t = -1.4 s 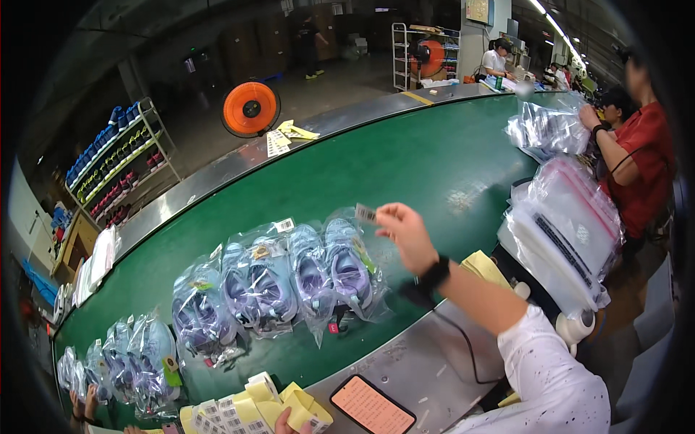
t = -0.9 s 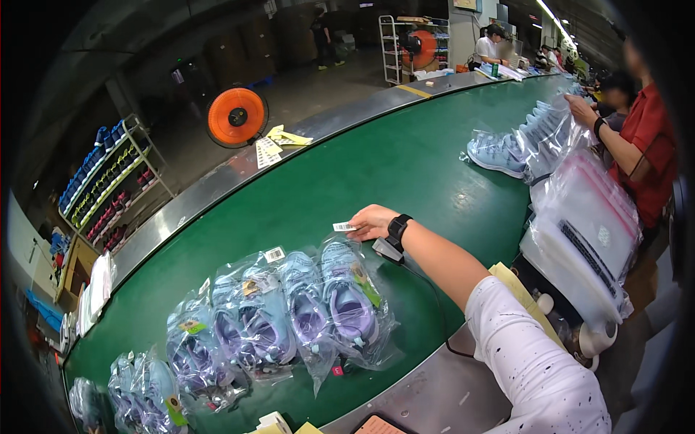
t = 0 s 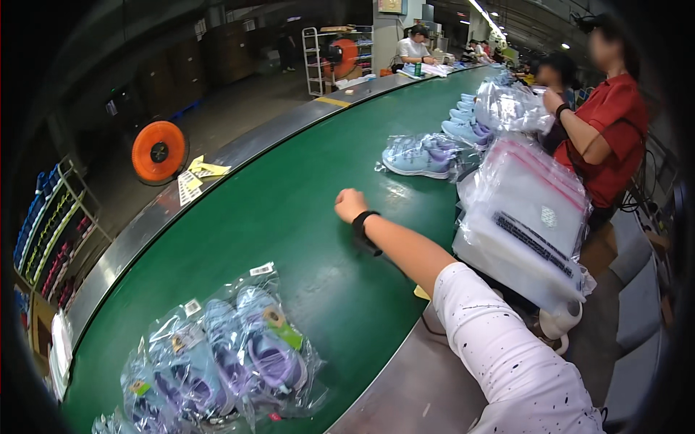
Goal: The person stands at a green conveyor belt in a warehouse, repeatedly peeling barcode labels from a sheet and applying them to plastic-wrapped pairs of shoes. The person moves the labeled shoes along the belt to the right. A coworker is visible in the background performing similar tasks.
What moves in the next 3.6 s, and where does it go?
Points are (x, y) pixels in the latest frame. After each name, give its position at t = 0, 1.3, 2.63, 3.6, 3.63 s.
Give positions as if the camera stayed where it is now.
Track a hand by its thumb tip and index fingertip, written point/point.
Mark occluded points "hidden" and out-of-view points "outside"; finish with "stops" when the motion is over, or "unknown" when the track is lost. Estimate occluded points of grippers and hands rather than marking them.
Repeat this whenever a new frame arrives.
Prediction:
white barcode label: hidden outside (331, 204) (298, 232) (296, 232)
right hand: (344, 203)/(341, 201) outside (329, 238)/(336, 214) (302, 227)/(307, 225) (302, 228)/(305, 227)

